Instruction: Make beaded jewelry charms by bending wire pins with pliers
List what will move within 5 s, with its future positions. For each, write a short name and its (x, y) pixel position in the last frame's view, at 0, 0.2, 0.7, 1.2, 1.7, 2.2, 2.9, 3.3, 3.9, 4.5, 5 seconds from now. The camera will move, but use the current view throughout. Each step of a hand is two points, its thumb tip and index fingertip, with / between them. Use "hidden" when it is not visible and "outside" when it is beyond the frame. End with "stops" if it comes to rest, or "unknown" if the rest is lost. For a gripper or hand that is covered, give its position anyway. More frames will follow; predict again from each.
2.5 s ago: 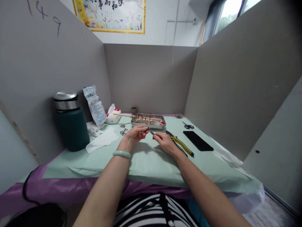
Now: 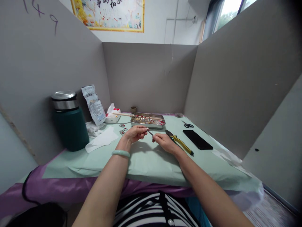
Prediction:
right hand: (154, 137)/(154, 143) (154, 138)/(154, 145) (155, 138)/(155, 147) (155, 133)/(153, 140) (155, 131)/(154, 138) (154, 132)/(153, 139) (154, 131)/(151, 138) (153, 131)/(150, 138) (152, 131)/(150, 138) stops

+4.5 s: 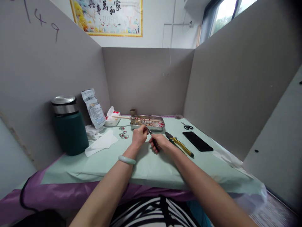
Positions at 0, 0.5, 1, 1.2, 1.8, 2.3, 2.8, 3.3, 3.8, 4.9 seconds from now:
beaded charm with wire pin: (147, 129) (148, 128) (148, 127) (148, 127) (149, 127) (149, 127) (149, 127) (150, 127) (152, 129) (155, 130)
left hand: (147, 131)/(149, 131) (148, 130)/(148, 128) (149, 128)/(147, 127) (149, 128)/(147, 127) (148, 129)/(148, 129) (148, 129)/(150, 129) (149, 128)/(148, 127) (151, 128)/(149, 127) (153, 130)/(150, 127) (155, 132)/(157, 128)

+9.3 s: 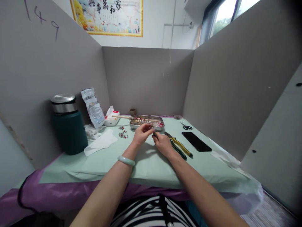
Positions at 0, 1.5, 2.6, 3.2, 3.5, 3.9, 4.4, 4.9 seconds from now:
small black-handled pliers: (154, 136) (153, 138) (154, 139) (154, 140) (155, 138) (156, 136) (155, 143) (155, 143)
left hand: (155, 130)/(152, 128) (156, 130)/(154, 129) (156, 133)/(156, 128) (156, 133)/(156, 130) (156, 133)/(155, 131) (150, 127)/(149, 126) (155, 133)/(154, 131) (157, 134)/(155, 135)
right hand: (153, 136)/(153, 137) (153, 136)/(152, 140) (154, 136)/(154, 142) (154, 137)/(154, 144) (155, 136)/(154, 140) (154, 138)/(153, 136) (156, 133)/(155, 133) (156, 132)/(157, 133)

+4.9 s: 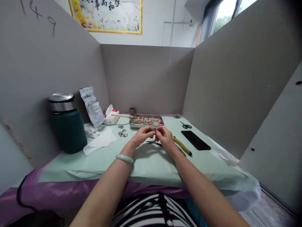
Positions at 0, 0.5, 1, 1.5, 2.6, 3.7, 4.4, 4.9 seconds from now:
left hand: (157, 133)/(155, 134) (154, 131)/(155, 133) (151, 126)/(153, 128) (145, 120)/(152, 122) (152, 130)/(153, 130) (154, 131)/(152, 130) (154, 131)/(154, 131) (151, 128)/(149, 128)
right hand: (156, 131)/(156, 132) (155, 129)/(156, 130) (154, 132)/(154, 128) (154, 132)/(151, 128) (154, 132)/(153, 128) (155, 131)/(152, 132) (155, 129)/(153, 135) (151, 142)/(151, 137)

